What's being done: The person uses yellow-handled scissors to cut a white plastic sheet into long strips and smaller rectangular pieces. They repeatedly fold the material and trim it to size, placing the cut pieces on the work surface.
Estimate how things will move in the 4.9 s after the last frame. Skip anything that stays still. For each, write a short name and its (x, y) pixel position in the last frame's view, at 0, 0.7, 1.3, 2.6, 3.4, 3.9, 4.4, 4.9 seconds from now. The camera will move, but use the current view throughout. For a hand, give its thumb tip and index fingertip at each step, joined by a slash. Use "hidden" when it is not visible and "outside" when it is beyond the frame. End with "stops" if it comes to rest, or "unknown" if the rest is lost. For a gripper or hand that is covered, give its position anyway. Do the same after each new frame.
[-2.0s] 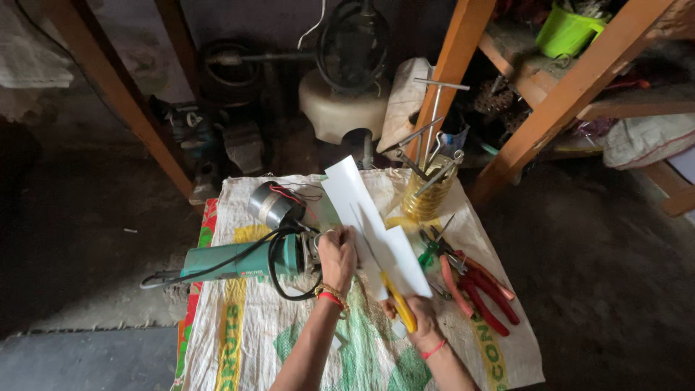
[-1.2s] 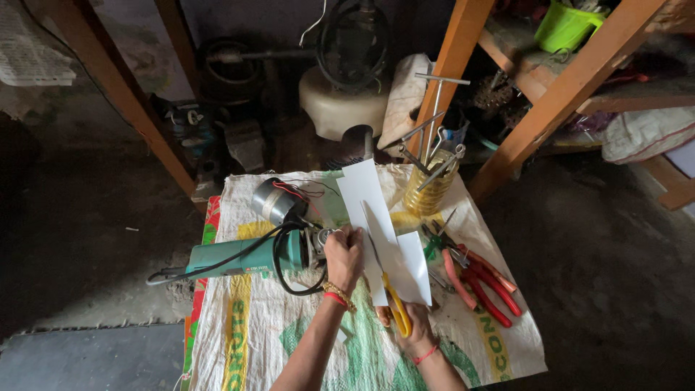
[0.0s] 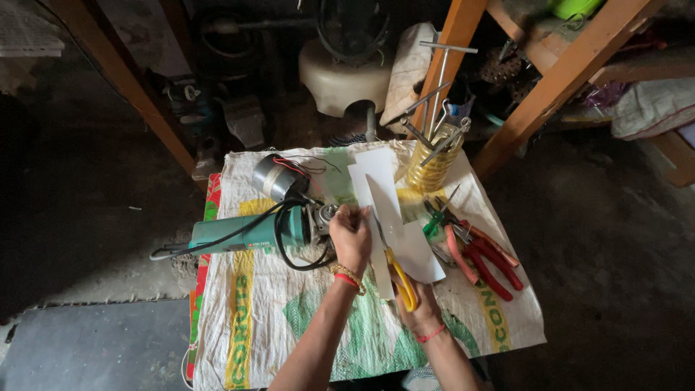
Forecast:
yellow-handled scissors: (390, 256) (385, 247) (388, 247) (391, 246) (394, 249) (394, 254) (399, 259) (404, 251)
notched white plastic sheet: (394, 223) (390, 215) (387, 209) (401, 212) (405, 212) (399, 212) (413, 230) (418, 229)
left hand: (367, 209)/(363, 217) (363, 199)/(361, 209) (360, 192)/(357, 201) (373, 195)/(370, 200) (373, 198)/(371, 205) (373, 182)/(370, 193) (385, 212)/(383, 227) (393, 211)/(389, 227)
right hand: (403, 272)/(398, 257) (391, 263)/(388, 252) (401, 266)/(385, 258) (397, 266)/(392, 255) (394, 261)/(392, 258) (392, 268)/(389, 264) (399, 271)/(401, 257) (400, 264)/(399, 255)

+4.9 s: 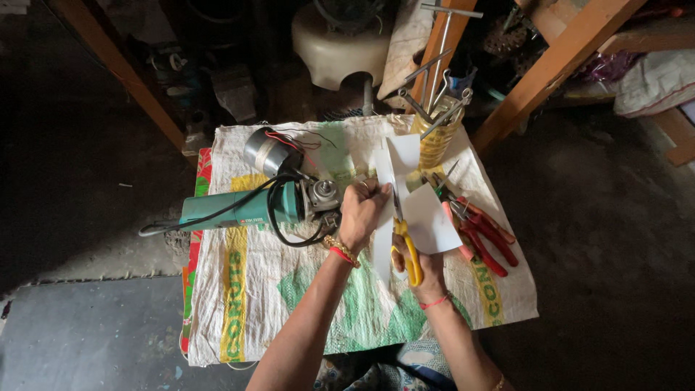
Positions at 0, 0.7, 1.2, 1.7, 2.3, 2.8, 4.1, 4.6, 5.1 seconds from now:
yellow-handled scissors: (401, 226) (410, 232) (411, 228) (403, 230) (423, 241) (405, 260) (416, 300) (416, 300) (410, 265)
notched white plastic sheet: (416, 203) (424, 195) (427, 201) (402, 183) (357, 197) (368, 218) (372, 241) (390, 254) (363, 299)
left hand: (391, 184)/(387, 200) (398, 199)/(395, 210) (403, 218)/(393, 220) (391, 228)/(389, 191) (368, 263)/(361, 216) (392, 290)/(392, 231) (374, 292)/(384, 252) (382, 320)/(404, 294) (336, 243)/(337, 241)
right hand: (397, 239)/(396, 230) (413, 238)/(405, 231) (411, 247)/(405, 243) (407, 244)/(418, 222) (428, 260)/(443, 247) (425, 256)/(425, 250) (440, 258)/(438, 259) (383, 230)/(384, 236) (413, 256)/(418, 258)

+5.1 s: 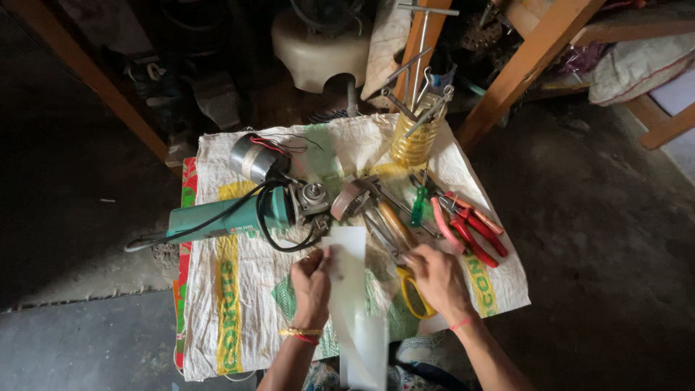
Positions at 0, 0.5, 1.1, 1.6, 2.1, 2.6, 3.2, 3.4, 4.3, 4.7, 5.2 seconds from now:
yellow-handled scissors: (403, 272) (401, 274) (449, 258) (426, 287) (412, 257) (409, 254) (408, 254) (411, 251) (436, 259) (437, 265) (436, 272)
notched white plastic sheet: (358, 306) (369, 285) (365, 258) (396, 246) (423, 223) (419, 219) (421, 223) (425, 224) (469, 232) stops
long white plastic strip: hidden hidden hidden hidden hidden hidden hidden hidden (357, 244) (348, 268) (346, 273)
left hand: (328, 251)/(330, 249) (332, 235)/(335, 235) (333, 210)/(332, 211) (353, 206)/(353, 209) (373, 212)/(372, 212) (377, 213)/(377, 215) (384, 219)/(383, 221) (386, 222)/(383, 225) (385, 223)/(383, 234) (392, 237)/(388, 247) (396, 238)/(392, 243)
right hand: (406, 261)/(411, 262) (423, 302)/(422, 271) (459, 301)/(452, 269) (444, 303)/(413, 303) (414, 286)/(394, 268) (406, 277)/(397, 277) (403, 269)/(399, 271) (404, 264)/(399, 266) (427, 282)/(432, 255) (437, 288)/(431, 260) (430, 290)/(429, 267)

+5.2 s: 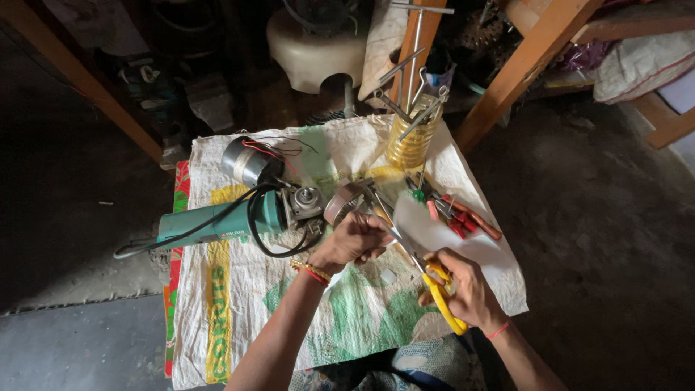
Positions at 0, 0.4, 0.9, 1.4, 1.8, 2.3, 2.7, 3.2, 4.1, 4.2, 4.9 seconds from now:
yellow-handled scissors: (425, 273) (428, 272) (418, 264) (406, 257) stops
long white plastic strip: (338, 274) (349, 267) (334, 264) (326, 232) (318, 218) (285, 223) (301, 222) (312, 223) (319, 217) (321, 220) (312, 221)
small white plastic piece: (389, 277) (389, 277) (389, 277) hidden hidden hidden (344, 272) stops
left hand: (388, 238)/(384, 242) (376, 230)/(382, 229) (328, 210)/(323, 184) (355, 272)/(320, 254) (319, 247)/(314, 246) (301, 236)/(302, 235) (312, 242)/(312, 230) (332, 254)/(325, 233) (342, 266)/(339, 264) (341, 266)/(339, 263) (334, 264)/(332, 256)
right hand: (423, 289)/(422, 266) (431, 288)/(426, 266) (423, 265)/(432, 247) (362, 285)/(364, 275) (321, 294)/(330, 283) (317, 298)/(320, 275) (347, 274)/(343, 271) (355, 275)/(356, 274) (350, 273)/(353, 270) (350, 274)/(355, 272) (354, 282)/(355, 276)

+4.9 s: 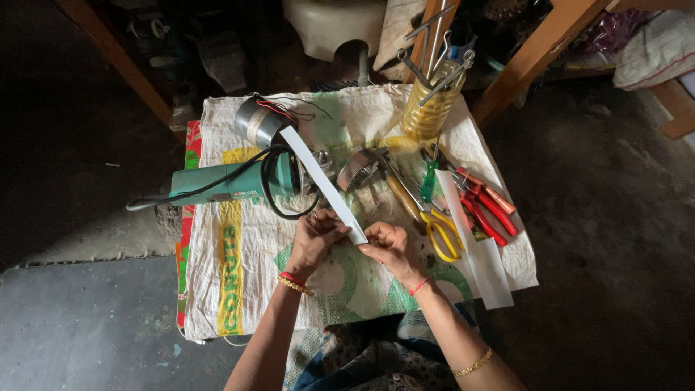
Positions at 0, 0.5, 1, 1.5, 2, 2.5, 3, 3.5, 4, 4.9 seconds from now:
yellow-handled scissors: (429, 217) (429, 217) (429, 217) (425, 217) (425, 218) (413, 270) (417, 262) (417, 261) (421, 258) (419, 210)
long white plastic strip: (325, 185) (319, 183) (321, 226) (315, 220) (316, 220) (327, 224) (340, 219) (345, 215) (354, 212) (289, 181)
small white plastic piece: (359, 238) (365, 229) (376, 220) (371, 212) (371, 210) (383, 211) (390, 210) (396, 208) (404, 211) (344, 274)
left hand: (345, 229)/(342, 220) (333, 234)/(335, 216) (362, 219)/(363, 213) (359, 214)/(363, 212) (360, 213)/(361, 204) (370, 216)/(371, 204) (389, 214)/(387, 204) (392, 213)/(389, 204) (402, 215)/(400, 206) (327, 218)/(342, 217)
right hand: (363, 246)/(364, 241) (370, 233)/(369, 231) (398, 224)/(401, 216) (439, 240)/(443, 220) (429, 241)/(431, 216) (406, 301)/(413, 268) (410, 290)/(418, 258) (426, 276)/(418, 262) (424, 277)/(424, 264) (418, 222)/(433, 227)

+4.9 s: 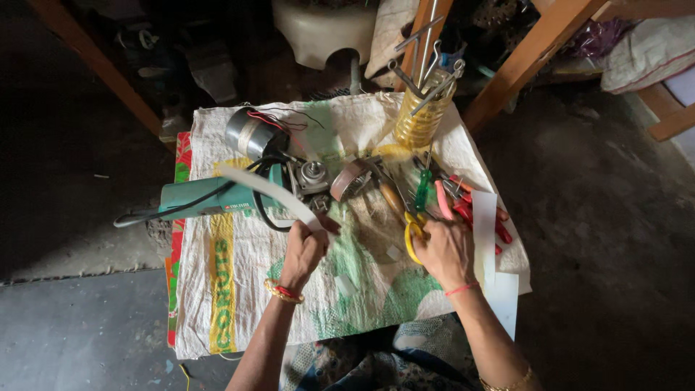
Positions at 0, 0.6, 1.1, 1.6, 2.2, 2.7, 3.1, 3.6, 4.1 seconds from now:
notched white plastic sheet: (493, 272) (485, 202) (422, 160) stops
long white plastic strip: (280, 194) (288, 186) (309, 185) (312, 185) (322, 187) (325, 189) (320, 187) (326, 186) (317, 185)
small white plastic piece: (345, 285) (345, 285) (345, 285) (345, 285) (342, 285) (346, 243) (345, 241) (343, 244) (338, 246)
left hand: (319, 231)/(334, 229) (309, 232)/(321, 222) (318, 224)/(313, 227) (333, 232)/(334, 227) (337, 237)/(332, 220) (337, 241)/(334, 225) (333, 241)/(332, 227) (335, 239)/(339, 230) (337, 238)/(336, 241)
right hand: (411, 232)/(426, 236) (481, 224)/(486, 208) (366, 218)/(380, 217) (354, 287)/(358, 276) (349, 291)/(357, 284) (349, 253)/(355, 248) (351, 244)/(353, 243) (349, 246)/(352, 244) (345, 242)/(350, 244)

